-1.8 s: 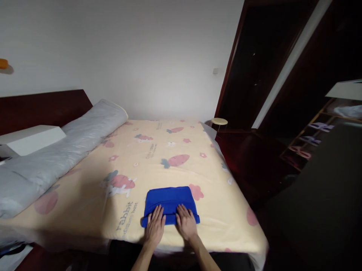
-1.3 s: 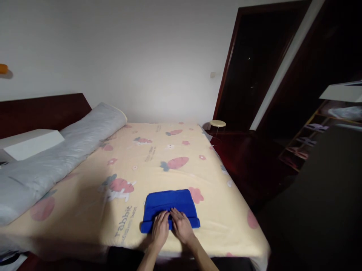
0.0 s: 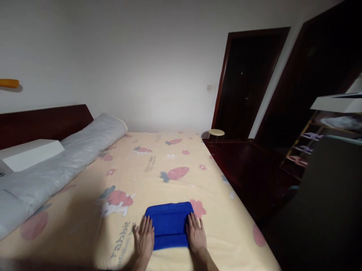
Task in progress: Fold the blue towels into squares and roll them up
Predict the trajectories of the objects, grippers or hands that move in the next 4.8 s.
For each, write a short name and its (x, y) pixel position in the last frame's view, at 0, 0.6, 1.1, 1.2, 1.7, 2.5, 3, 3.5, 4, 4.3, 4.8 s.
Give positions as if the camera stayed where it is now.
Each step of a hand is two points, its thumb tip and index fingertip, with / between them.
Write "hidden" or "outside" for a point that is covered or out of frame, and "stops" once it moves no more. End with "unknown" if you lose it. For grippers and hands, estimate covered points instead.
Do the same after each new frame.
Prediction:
left hand: (152, 229)/(154, 219) (160, 243)/(160, 228) (143, 243)/(144, 231) (143, 244)/(144, 232) (143, 253)/(151, 239) (145, 233)/(149, 227) (167, 233)/(171, 227) (148, 234)/(151, 225) (163, 228)/(163, 219) (153, 229)/(153, 219) (167, 227)/(168, 217)
right hand: (186, 225)/(186, 215) (184, 243)/(181, 228) (194, 239)/(192, 227) (195, 240)/(192, 227) (197, 246)/(191, 234) (196, 231)/(191, 221) (177, 236)/(170, 227) (189, 230)/(188, 220) (177, 224)/(176, 218) (187, 222)/(186, 214) (172, 224)/(170, 217)

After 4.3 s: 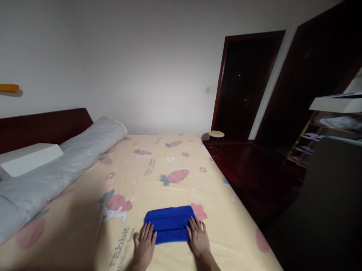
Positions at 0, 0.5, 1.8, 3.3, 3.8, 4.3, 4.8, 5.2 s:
bright blue towel: (170, 224) (170, 223) (170, 224) (171, 224) (170, 224) (169, 235) stops
left hand: (153, 235)/(153, 225) (167, 233)/(168, 222) (159, 221)/(159, 211) (156, 251)/(165, 232) (146, 246)/(154, 231) (143, 250)/(148, 242) (161, 249)/(166, 231) (152, 255)/(156, 231)
right hand: (188, 228)/(187, 219) (172, 230)/(170, 222) (179, 217)/(179, 208) (183, 245)/(176, 233) (194, 238)/(186, 229) (195, 243)/(190, 236) (177, 245)/(171, 231) (187, 243)/(183, 227)

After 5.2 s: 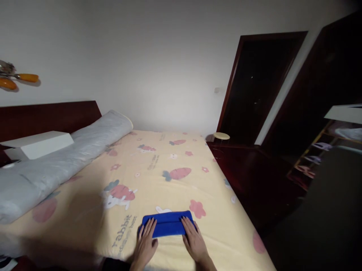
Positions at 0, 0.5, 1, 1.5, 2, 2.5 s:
left hand: (151, 241)/(156, 220) (164, 240)/(167, 222) (146, 237)/(153, 222) (140, 239)/(149, 225) (141, 230)/(144, 224) (163, 238)/(169, 219)
right hand: (184, 235)/(182, 220) (176, 236)/(171, 222) (188, 231)/(183, 220) (195, 235)/(188, 227) (193, 228)/(190, 220) (175, 237)/(169, 219)

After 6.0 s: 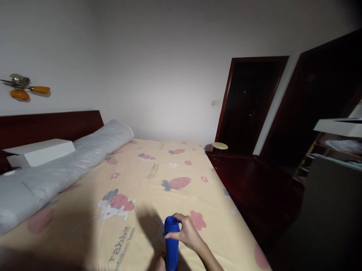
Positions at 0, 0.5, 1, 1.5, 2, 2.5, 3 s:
bright blue towel: (172, 243) (171, 245) (179, 242) (238, 233) (244, 212) (236, 231) (238, 236)
right hand: (163, 238)/(170, 225) (161, 240)/(168, 231) (174, 234)/(178, 223) (237, 217)/(236, 209) (247, 197)/(248, 190) (260, 261)/(244, 243) (250, 270)/(246, 260)

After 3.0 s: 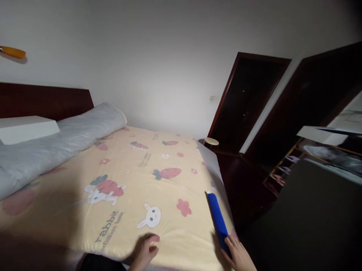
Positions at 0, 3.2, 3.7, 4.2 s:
left hand: (153, 249)/(159, 241) (155, 246)/(159, 241) (175, 254)/(177, 241) (156, 252)/(167, 245)

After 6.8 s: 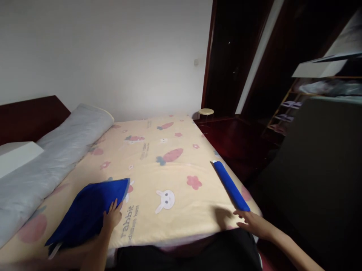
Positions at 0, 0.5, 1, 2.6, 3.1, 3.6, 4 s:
bright blue towel: (89, 211) (86, 211) (86, 210) (192, 220) (184, 200) (173, 211) (174, 213)
left hand: (117, 214)/(124, 203) (108, 214)/(113, 207) (103, 210)/(104, 210) unknown
right hand: (240, 222)/(232, 216) (257, 229)/(252, 223) (256, 227)/(249, 221) (195, 219)/(189, 214) (204, 193)/(202, 193) (186, 219)/(187, 224) (189, 221)/(192, 225)

